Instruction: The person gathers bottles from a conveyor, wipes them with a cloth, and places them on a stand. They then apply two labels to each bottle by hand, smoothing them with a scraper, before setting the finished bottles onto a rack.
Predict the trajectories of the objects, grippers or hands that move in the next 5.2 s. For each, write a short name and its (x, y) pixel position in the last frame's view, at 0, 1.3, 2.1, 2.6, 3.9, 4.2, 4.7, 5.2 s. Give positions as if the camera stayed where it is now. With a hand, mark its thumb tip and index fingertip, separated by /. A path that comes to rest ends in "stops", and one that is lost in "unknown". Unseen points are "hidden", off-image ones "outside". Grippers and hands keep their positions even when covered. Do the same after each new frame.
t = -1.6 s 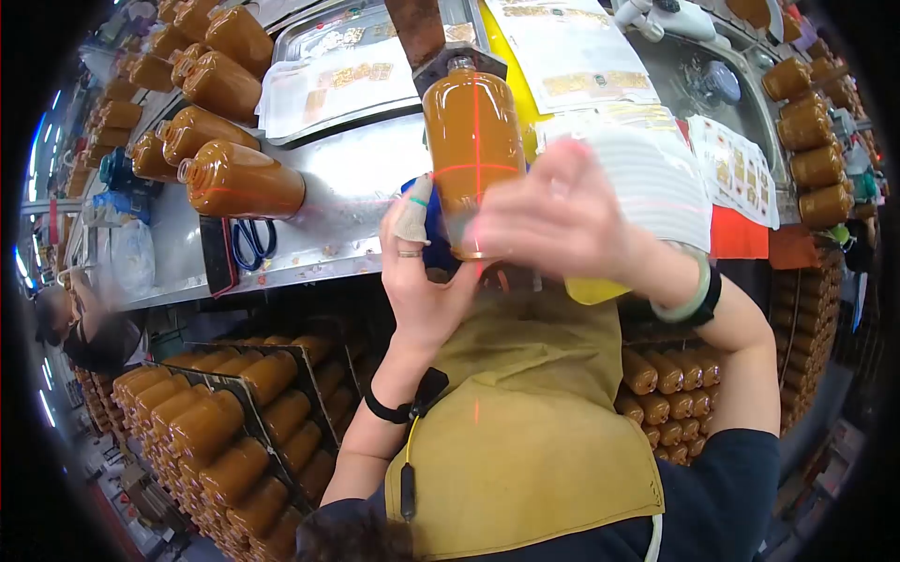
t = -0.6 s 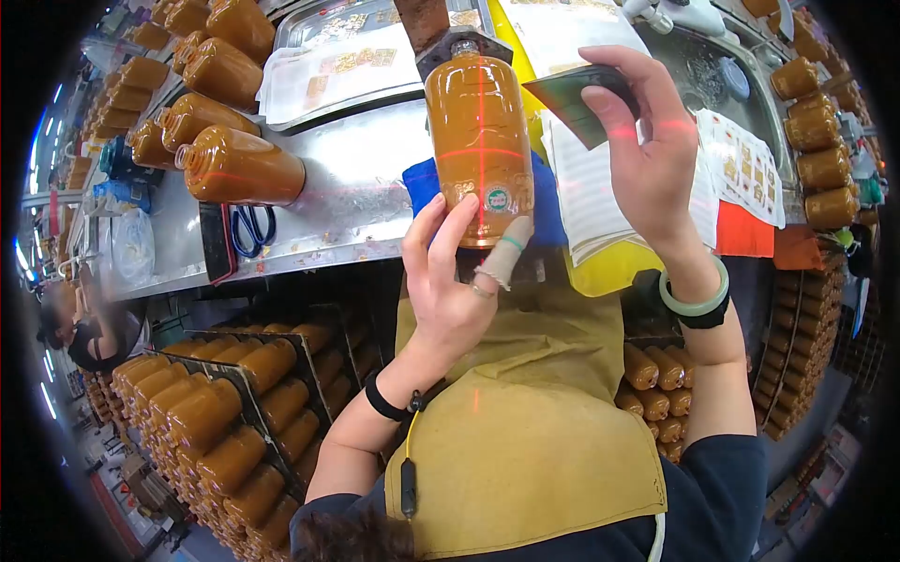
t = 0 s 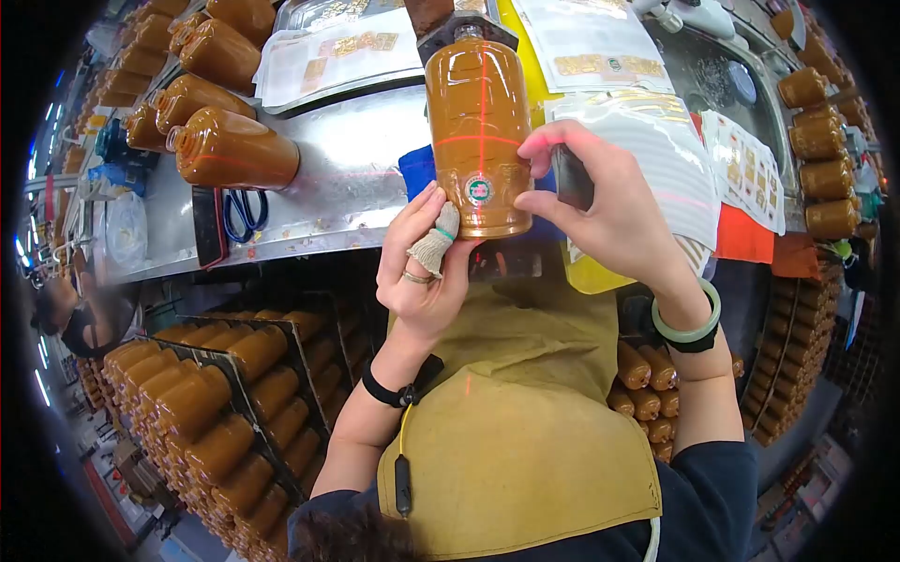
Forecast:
dark green scraper: (571, 176) (569, 194) (566, 195) (571, 232) (554, 237) (573, 223) (588, 167) (510, 116)
left hand: (473, 226)/(451, 201) (476, 227)/(425, 176) (484, 231)/(428, 172) (486, 223)/(419, 148) (511, 219)/(417, 142) (501, 245)/(494, 206) (507, 237)/(479, 193) (482, 233)/(438, 183)
right hand: (526, 200)/(532, 153) (523, 222)/(528, 164) (518, 222)/(529, 165) (563, 220)/(567, 193) (565, 222)/(560, 199) (579, 205)/(579, 180) (588, 166)/(591, 124) (547, 136)/(529, 116)

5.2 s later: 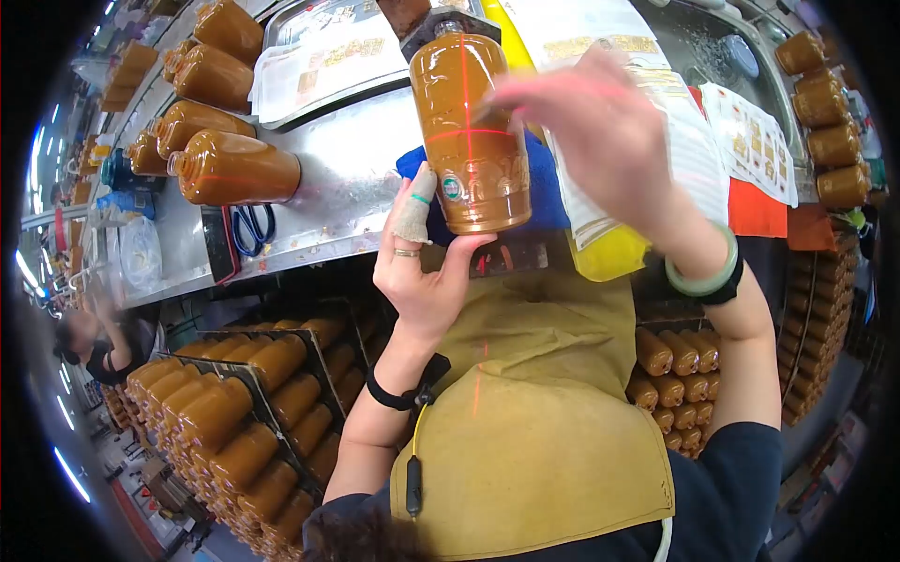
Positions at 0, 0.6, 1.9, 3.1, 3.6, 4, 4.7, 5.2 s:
dark green scraper: (491, 107) (597, 83) (571, 161) (590, 174) (585, 172) (595, 154) (497, 167) (581, 136)
clear band label with round green emblem: (464, 187) (475, 182) (476, 181) (482, 177) (493, 175) (477, 178) (454, 185) (465, 187)
left hand: (481, 228)/(432, 182) (466, 216)/(449, 189) (476, 222)/(433, 168) (470, 194)/(406, 118) (479, 166)/(421, 105) (454, 192)/(393, 127) (479, 213)/(411, 154) (506, 220)/(480, 157)
right hand: (533, 123)/(509, 105) (608, 75)/(610, 43) (520, 180)/(524, 151) (537, 163)/(539, 148) (535, 165)/(536, 147) (574, 142)/(584, 103) (509, 157)/(504, 116) (599, 118)/(593, 87)

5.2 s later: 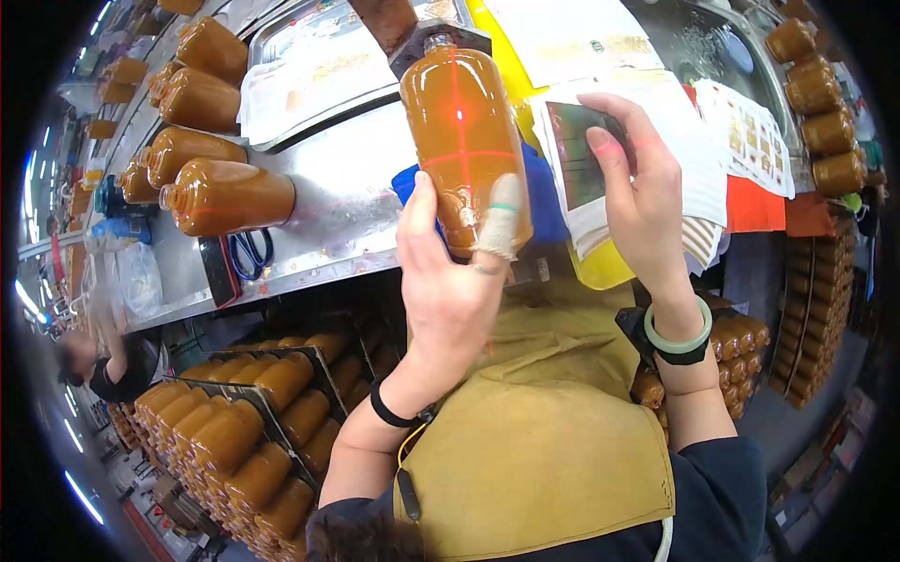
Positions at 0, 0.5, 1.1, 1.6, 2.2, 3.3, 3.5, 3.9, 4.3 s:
dark green scraper: (579, 150) (499, 198) (516, 151) (504, 172) (602, 156) (566, 224) (573, 201) (575, 184) (567, 183)
clear band label with round green emblem: (464, 208) (463, 205) (483, 204) (489, 203) (471, 206) stops
left hand: (507, 237)/(478, 179) (472, 236)/(423, 178) (501, 235)/(453, 173) (488, 236)/(410, 170) (496, 225)/(427, 149) (512, 222)/(444, 144) (490, 223)/(404, 157) (493, 246)/(468, 246) (477, 243)/(491, 239)
right hand: (598, 132)/(590, 100) (529, 191)/(510, 175) (555, 163)/(541, 156) (526, 170)/(515, 151) (617, 151)/(628, 124) (574, 203)/(563, 181) (586, 190)/(582, 157) (591, 165)/(590, 130) (584, 161)/(568, 126)

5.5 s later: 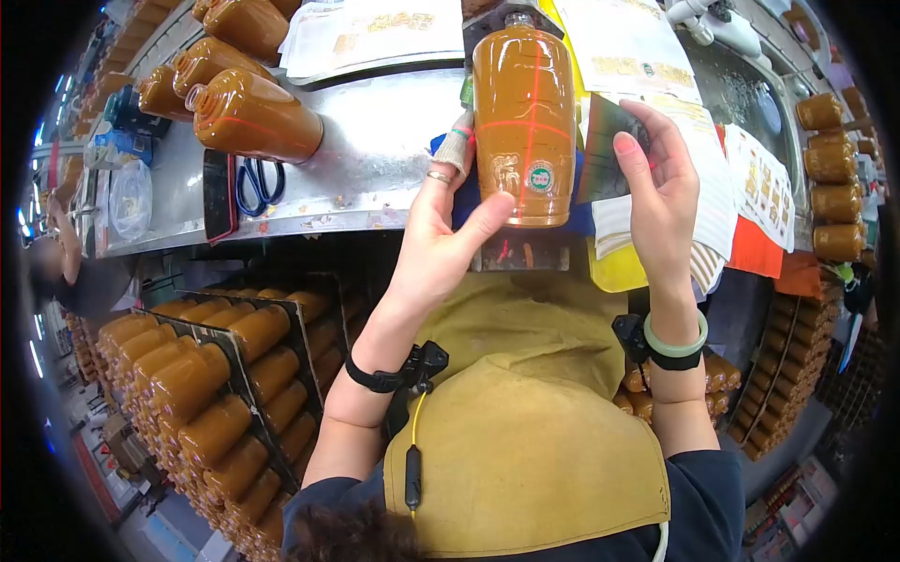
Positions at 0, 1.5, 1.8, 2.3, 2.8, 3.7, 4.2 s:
dark green scraper: (607, 150) (502, 189) (615, 66) (692, 74) (657, 66) (669, 86) (631, 111)
clear band label with round green emblem: (534, 177) hidden (526, 187) (545, 178) (508, 184) stops
translucent white cover sheet: (703, 183) (703, 183) (703, 183) (703, 183) (703, 183) (703, 183) (684, 172)
left hand: (514, 198)/(468, 119) (516, 212)/(483, 133) (517, 215)/(504, 154) (526, 199)/(557, 177) (517, 216)/(482, 138) (517, 207)/(488, 116) (519, 206)/(487, 114)
right hand: (620, 135)/(622, 104) (534, 198)/(518, 178) (622, 71)/(627, 39) (645, 50)/(667, 59) (620, 61)/(645, 71) (650, 99)/(646, 84) (621, 120)/(608, 106)

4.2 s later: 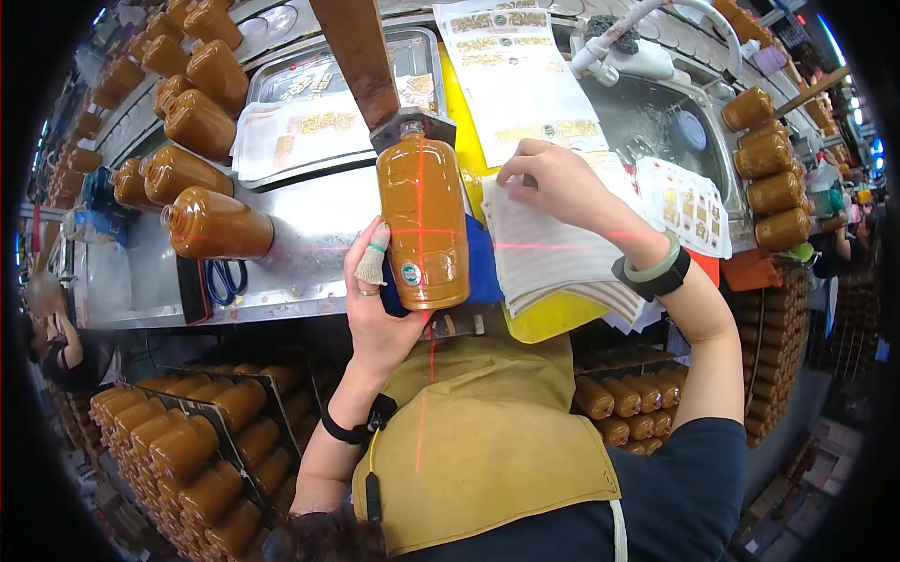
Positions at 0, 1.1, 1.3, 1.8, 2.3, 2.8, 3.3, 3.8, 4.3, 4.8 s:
dark green scraper: (529, 180) hidden hidden hidden hidden hidden hidden (478, 176) (470, 166) (486, 209)
clear label with gold characters and red logo: hidden hidden hidden hidden hidden hidden (631, 138) (424, 207) stops
translucent white cover sheet: (555, 242) (713, 251) (738, 320) hidden hidden hidden hidden hidden hidden hidden
left hand: (430, 288)/(387, 224) (433, 292)/(387, 225) (434, 291)/(386, 224) (437, 293)/(397, 234) (424, 293)/(402, 233) (425, 289)/(401, 233) (434, 289)/(383, 228) (439, 295)/(374, 206) (423, 235)/(385, 174) (400, 195)/(382, 155)
right hand: (520, 190)/(507, 180) (749, 259)/(757, 235) (764, 326)/(774, 314) (726, 230)/(727, 222) (635, 112)/(629, 112) (672, 188)/(667, 157) (633, 122)/(633, 117) (430, 180)/(421, 167) (425, 172)/(421, 151) (437, 192)/(447, 155)

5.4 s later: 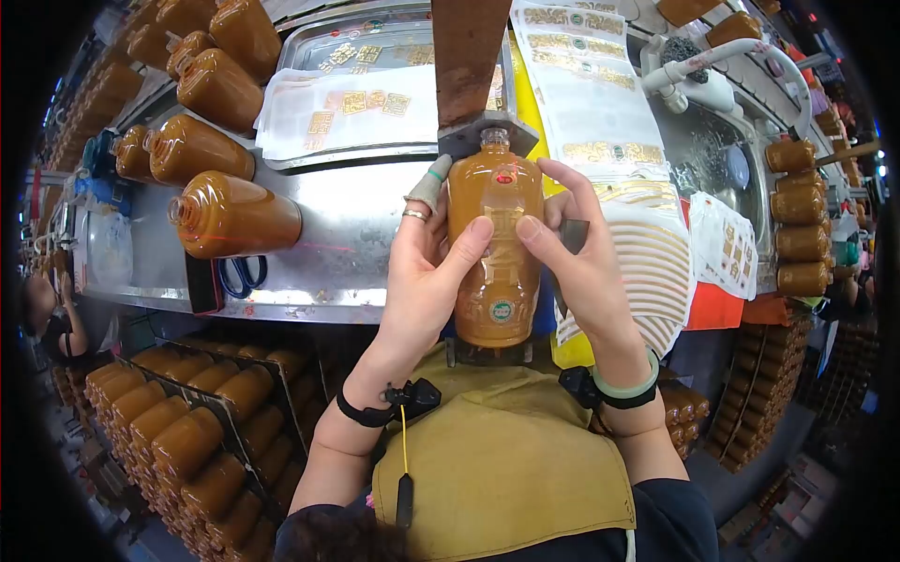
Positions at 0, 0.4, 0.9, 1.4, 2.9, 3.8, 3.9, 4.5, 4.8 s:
dark green scraper: (571, 246) (571, 244) (570, 244) (574, 214) (559, 248) (513, 295) (487, 336) (557, 230) (591, 210)
right hand: (515, 228)/(538, 167) (515, 231)/(538, 169) (517, 228)/(537, 167) (558, 200)/(564, 150) (545, 227)/(545, 178) (545, 334)/(520, 321) (539, 349)/(514, 337) (556, 224)/(577, 195) (594, 214)/(615, 190)

